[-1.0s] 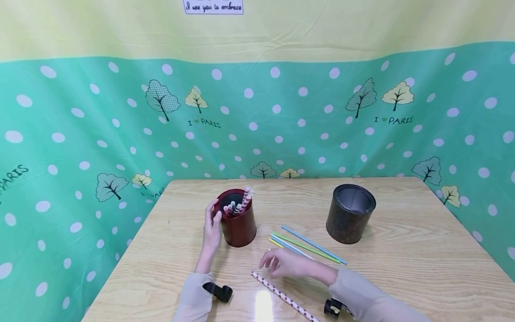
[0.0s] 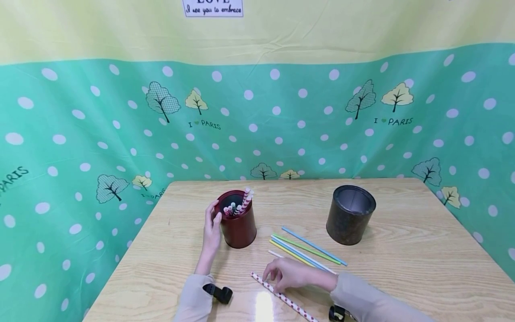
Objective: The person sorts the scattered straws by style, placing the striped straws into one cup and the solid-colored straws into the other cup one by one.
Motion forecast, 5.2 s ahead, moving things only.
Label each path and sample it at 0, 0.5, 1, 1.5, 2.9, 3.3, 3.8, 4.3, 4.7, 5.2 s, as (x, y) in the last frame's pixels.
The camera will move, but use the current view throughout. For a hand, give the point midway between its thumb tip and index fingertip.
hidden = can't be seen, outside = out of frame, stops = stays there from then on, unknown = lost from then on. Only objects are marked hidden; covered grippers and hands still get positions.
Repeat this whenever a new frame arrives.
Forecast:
white straw with red dots: (283, 298) (286, 296) (285, 296) (282, 293) (276, 242) (274, 220) (273, 192) (261, 186) (254, 191) (231, 203)
right hand: (267, 290) (267, 294) (267, 294) (265, 290) (263, 227) (268, 206) (273, 184) (267, 179) (258, 181) (250, 186)

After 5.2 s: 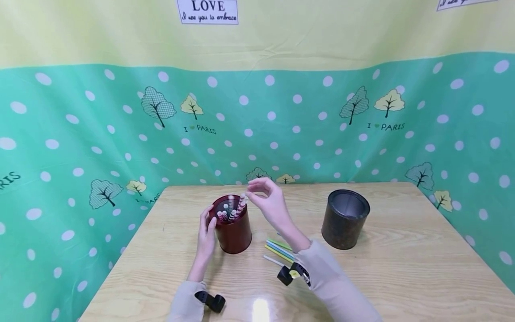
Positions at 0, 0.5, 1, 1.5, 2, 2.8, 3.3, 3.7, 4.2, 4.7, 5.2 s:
plain white straw: (276, 262) (276, 262) (276, 262) (276, 262) (276, 262) (276, 262) (276, 262) (302, 271) stops
left hand: (209, 213) (203, 209) (203, 206) (244, 216) (274, 232) (291, 261) (293, 268) (293, 273) (294, 274) stops
right hand: (245, 190) (266, 205) (300, 210) (335, 211) (357, 215) (363, 219) (362, 220) stops

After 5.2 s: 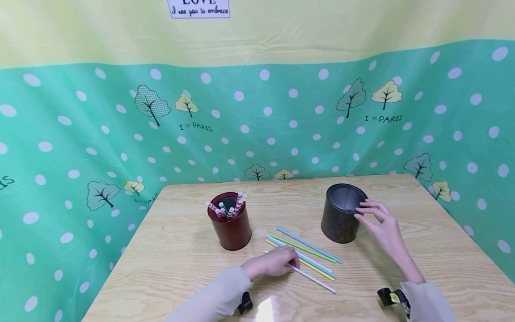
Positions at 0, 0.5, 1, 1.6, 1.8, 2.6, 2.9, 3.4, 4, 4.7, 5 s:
plain white straw: (299, 271) (300, 264) (299, 248) (306, 221) (307, 204) (326, 181) (330, 185) (337, 204) stops
left hand: (293, 273) (294, 266) (294, 252) (302, 227) (304, 216) (326, 186) (331, 188) (323, 195) (313, 231) (298, 258) (295, 263)

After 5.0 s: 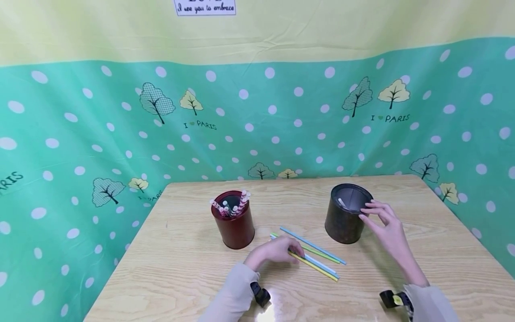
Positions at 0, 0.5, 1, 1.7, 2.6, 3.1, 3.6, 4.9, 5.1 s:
yellow straw: (303, 259) (301, 265) (300, 267) (302, 264) (302, 235) (311, 208) (311, 190) (330, 183) (331, 183)
left hand: (299, 263) (296, 266) (295, 268) (296, 266) (301, 239) (307, 215) (312, 195) (331, 188) (332, 188)

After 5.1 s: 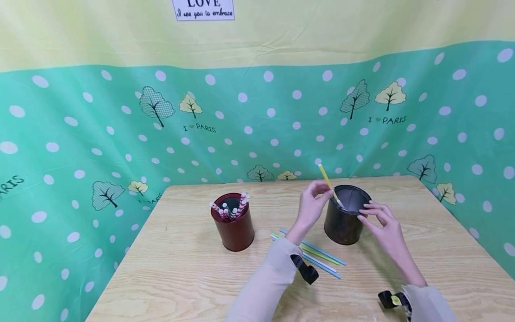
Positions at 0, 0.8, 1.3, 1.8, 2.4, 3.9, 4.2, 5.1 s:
yellow straw: (330, 184) (336, 200) stops
blue straw: (307, 258) (307, 258) (307, 258) (307, 258) (305, 257) (302, 265) (304, 256) (310, 217)
left hand: (330, 189) (319, 209) (314, 234) (303, 254) (301, 259) (296, 267) (297, 258) (307, 224)

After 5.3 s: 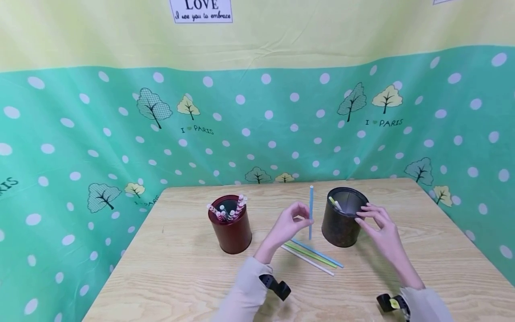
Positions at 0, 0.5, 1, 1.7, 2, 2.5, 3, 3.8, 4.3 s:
blue straw: (311, 213) (313, 203) (317, 194) (330, 195) (331, 193) (331, 191) (335, 203) stops
left hand: (309, 219) (313, 208) (320, 198) (330, 197) (331, 196) (331, 194) (324, 196) (311, 224) (304, 244)

